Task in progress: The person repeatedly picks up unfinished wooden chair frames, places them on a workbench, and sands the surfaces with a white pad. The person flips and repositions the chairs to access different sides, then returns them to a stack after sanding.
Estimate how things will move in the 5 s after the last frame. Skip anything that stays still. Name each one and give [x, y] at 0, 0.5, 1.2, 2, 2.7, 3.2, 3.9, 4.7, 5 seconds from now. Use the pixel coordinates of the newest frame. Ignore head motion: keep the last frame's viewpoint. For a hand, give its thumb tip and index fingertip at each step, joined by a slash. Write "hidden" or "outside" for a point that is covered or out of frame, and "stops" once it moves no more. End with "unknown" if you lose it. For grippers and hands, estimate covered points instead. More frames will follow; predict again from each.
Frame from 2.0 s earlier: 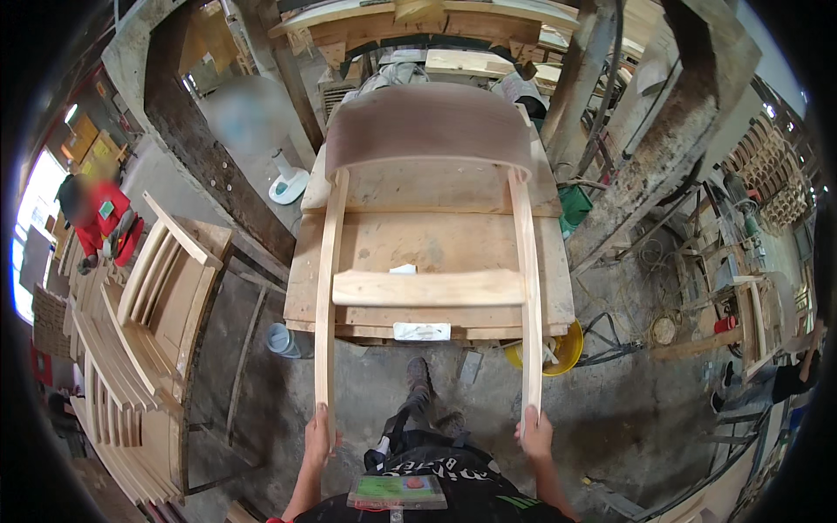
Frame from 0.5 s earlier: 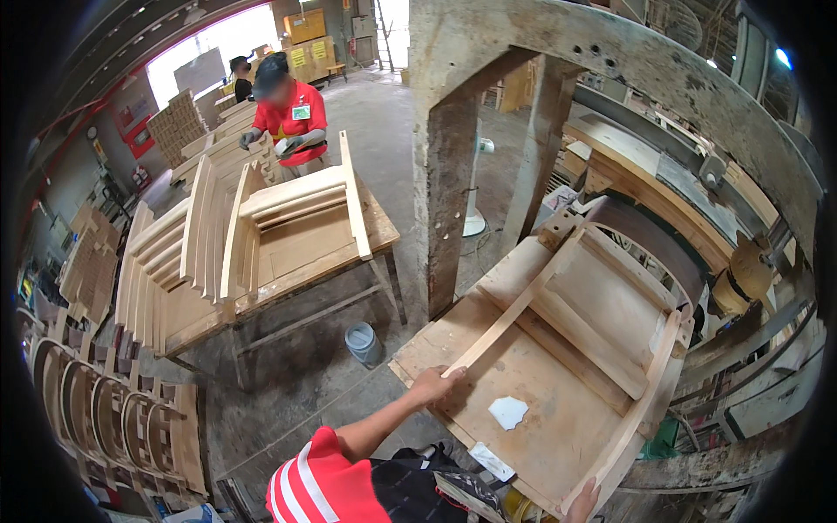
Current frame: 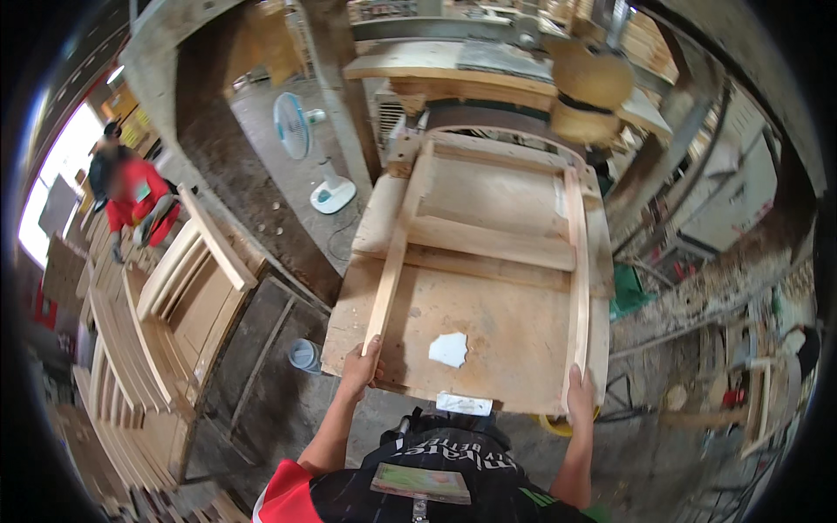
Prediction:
left hand: [379, 337]/[381, 348] [374, 337]/[377, 350] [375, 336]/[376, 350] [374, 339]/[376, 352] [369, 333]/[374, 346] [364, 328]/[383, 342] stops
right hand: [576, 367]/[575, 368] [573, 365]/[572, 370] [578, 365]/[574, 371] [574, 367]/[573, 373] [574, 368]/[557, 368] stops

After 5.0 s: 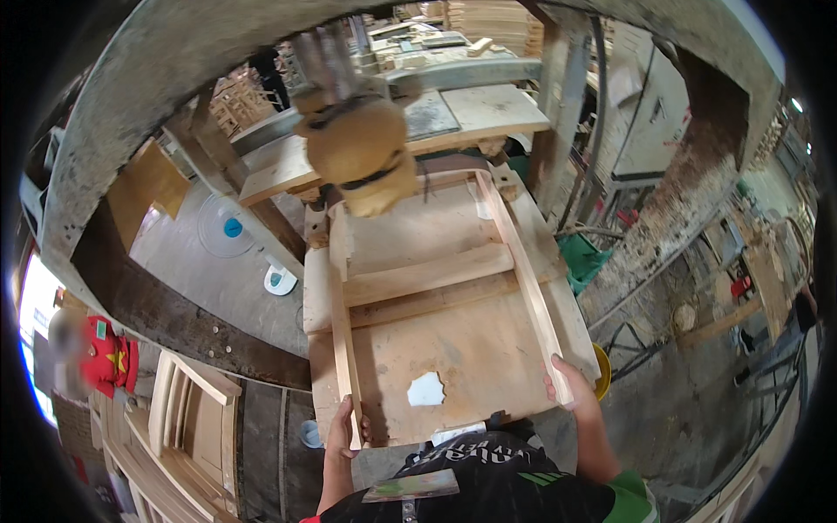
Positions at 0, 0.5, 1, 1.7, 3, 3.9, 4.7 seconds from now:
wooden chair frame with dark curved backrest: [428, 273] [431, 270] [432, 271] [430, 272] [438, 320] [467, 396] [459, 392]
white foam pad: [425, 390] [425, 390] [425, 390] [425, 390] [425, 390] [425, 390] [529, 474]
left hand: [346, 395]/[364, 405] [344, 393]/[362, 407] [343, 395]/[360, 409] [346, 394]/[363, 406] [344, 455]/[365, 464] [398, 411]/[389, 412] [533, 469]/[530, 457]
right hand: [556, 356]/[545, 366] [556, 355]/[547, 368] [557, 356]/[549, 370] [558, 353]/[548, 365] [575, 418]/[562, 424] [566, 417]/[577, 406] [537, 461]/[539, 451]

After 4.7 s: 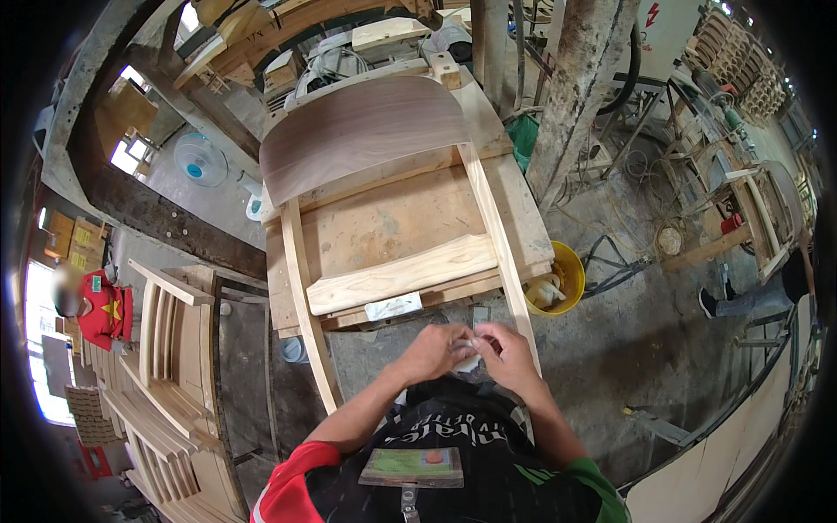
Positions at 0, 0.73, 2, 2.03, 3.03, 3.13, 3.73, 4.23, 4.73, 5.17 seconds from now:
wooden chair frame with dark curved backrest: [403, 273] [403, 273] [403, 273] [403, 273] [424, 294] [423, 293] [427, 292] [427, 292] [417, 295] [423, 287]
white foam pad: [467, 356] [427, 284] [519, 398] stops
small white foam scrap: hidden [522, 292] [477, 291] [476, 286] hidden hidden hidden hidden hidden [482, 174]
left hand: [474, 351]/[471, 339] [425, 281]/[424, 272] [468, 296]/[471, 286] [469, 291]/[471, 282] [460, 134]/[459, 138] [461, 134]/[458, 137] [460, 131]/[457, 130] [453, 129]/[451, 129] [436, 149]/[441, 150] [473, 172]/[482, 173]
right hand: [476, 341]/[479, 330] [530, 280]/[522, 282] [484, 288]/[479, 288] [483, 284]/[478, 284] [484, 227]/[494, 196] [484, 227]/[494, 196] [482, 229]/[494, 196] [482, 231]/[494, 194] stops

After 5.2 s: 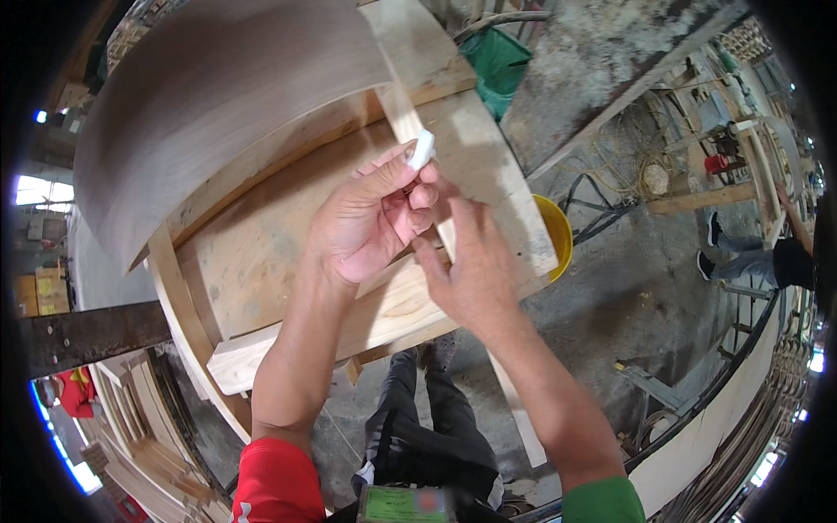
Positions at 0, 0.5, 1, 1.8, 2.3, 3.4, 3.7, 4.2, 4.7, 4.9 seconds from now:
wooden chair frame with dark curved backrest: [360, 314] [404, 322] [354, 337] [347, 329] [264, 259] [244, 298] [286, 313] [305, 340] [301, 347] [301, 347]
white foam pad: [503, 369] [503, 369] [503, 369] [503, 369] [503, 369] [480, 375] [477, 398] [455, 427] hidden hidden
left hand: [401, 149]/[421, 146] [486, 56]/[482, 60] [494, 116]/[496, 109] [410, 271]/[390, 243] [333, 229]/[310, 199] [348, 220]/[334, 209] [374, 253]/[344, 234] [410, 291]/[391, 261] [408, 425]/[408, 422] [326, 388]/[317, 382]
right hand: [423, 246]/[447, 186] [428, 248]/[450, 202] [441, 231]/[457, 182] [493, 275]/[491, 256] [526, 396]/[527, 395] [497, 370]/[498, 371] [485, 401]/[487, 397] [474, 432]/[474, 424] [422, 412]/[419, 404] [334, 375]/[328, 368]

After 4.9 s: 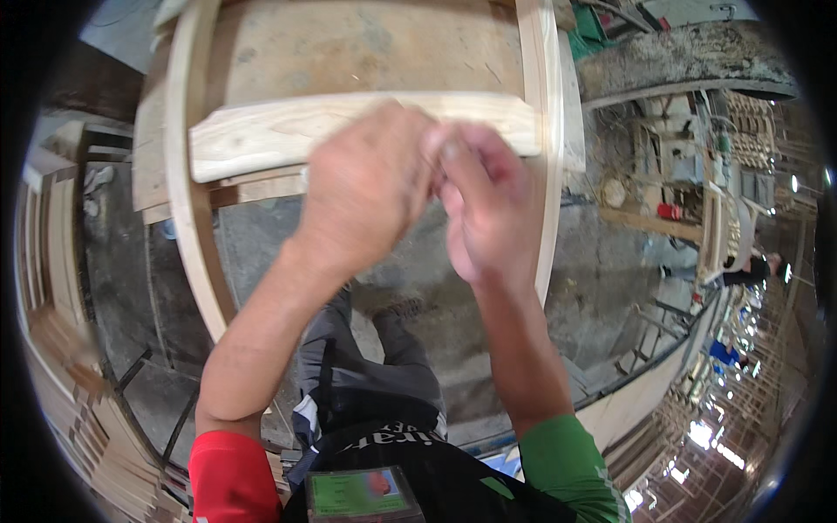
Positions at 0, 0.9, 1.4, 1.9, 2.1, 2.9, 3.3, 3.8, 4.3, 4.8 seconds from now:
wooden chair frame with dark curved backrest: [360, 128] [360, 128] [411, 141] [403, 149] [399, 153] [398, 161] [362, 149] [362, 149] [342, 158] [333, 159]
small white foam scrap: hidden [510, 43] hidden hidden hidden hidden [473, 7] [419, 5] hidden hidden
left hand: [437, 152]/[428, 142] [497, 40]/[496, 33] outside outside outside outside [467, 4]/[465, 8] outside [216, 18]/[190, 4] [216, 22]/[192, 12]
right hand: [455, 141]/[442, 135] [527, 46]/[529, 45] [504, 58]/[557, 32] [498, 63]/[555, 34] [496, 64]/[554, 33] [505, 53]/[559, 27] [496, 30]/[519, 6] [423, 13]/outside outside outside

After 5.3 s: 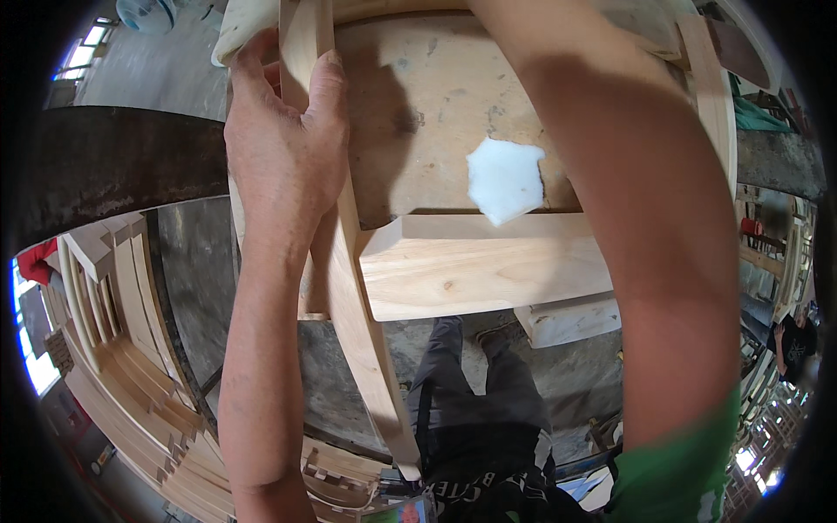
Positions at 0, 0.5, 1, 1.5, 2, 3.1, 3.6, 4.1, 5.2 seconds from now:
wooden chair frame with dark curved backrest: [517, 261] [542, 241] [542, 235] [554, 207] [568, 211] [545, 259] stops
white foam pad: [505, 179] [505, 179] [505, 179] [505, 179] [505, 179] [625, 202] [588, 196] [573, 187] [551, 191]
left hand: [329, 64]/[278, 47] [306, 68]/[257, 50] [314, 67]/[267, 44] [357, 83]/[291, 80] [399, 303]/[340, 269] [605, 176]/[591, 155] [568, 168]/[554, 158] [533, 167]/[532, 173] [305, 1]/outside
right hand: outside [741, 129]/[744, 130] [767, 107]/[764, 90] [660, 312]/[662, 314] [658, 310]/[661, 308] [603, 199]/[601, 157] [577, 174]/[572, 145] [551, 175]/[549, 158] [556, 175]/[560, 157]

